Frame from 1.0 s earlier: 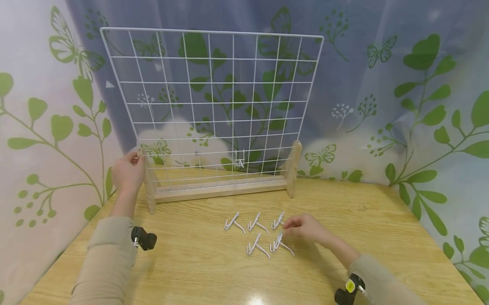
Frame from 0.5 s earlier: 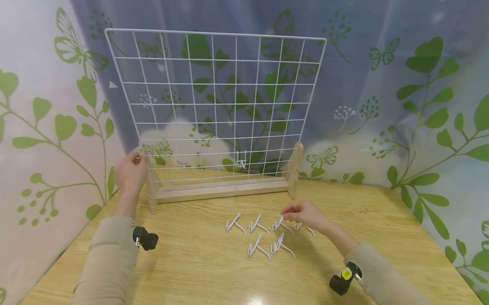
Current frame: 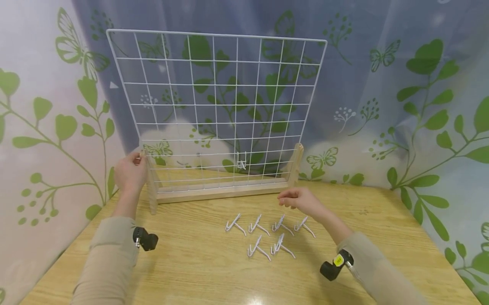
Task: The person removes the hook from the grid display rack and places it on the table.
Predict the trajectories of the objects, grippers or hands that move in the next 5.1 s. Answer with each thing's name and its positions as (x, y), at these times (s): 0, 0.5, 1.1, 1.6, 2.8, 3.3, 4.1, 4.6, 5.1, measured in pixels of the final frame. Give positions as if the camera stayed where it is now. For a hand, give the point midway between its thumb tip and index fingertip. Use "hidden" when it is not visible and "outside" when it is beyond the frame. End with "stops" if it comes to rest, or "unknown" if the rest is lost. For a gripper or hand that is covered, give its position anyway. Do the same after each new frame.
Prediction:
right hand: (278, 197) (273, 184) (268, 173) (258, 164) (243, 159) (242, 160) (241, 162) (243, 160) (248, 156)

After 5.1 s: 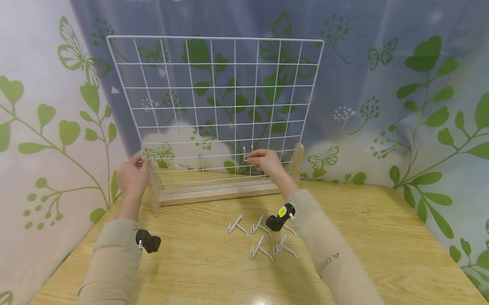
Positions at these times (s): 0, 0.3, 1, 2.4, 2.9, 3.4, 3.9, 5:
white metal display hook: (247, 156) (253, 158) (263, 166) (289, 184) (297, 198) (304, 212) (305, 228) (305, 242)
right hand: (248, 157) (254, 159) (266, 169) (293, 187) (301, 198) (307, 211) (308, 229) (306, 238)

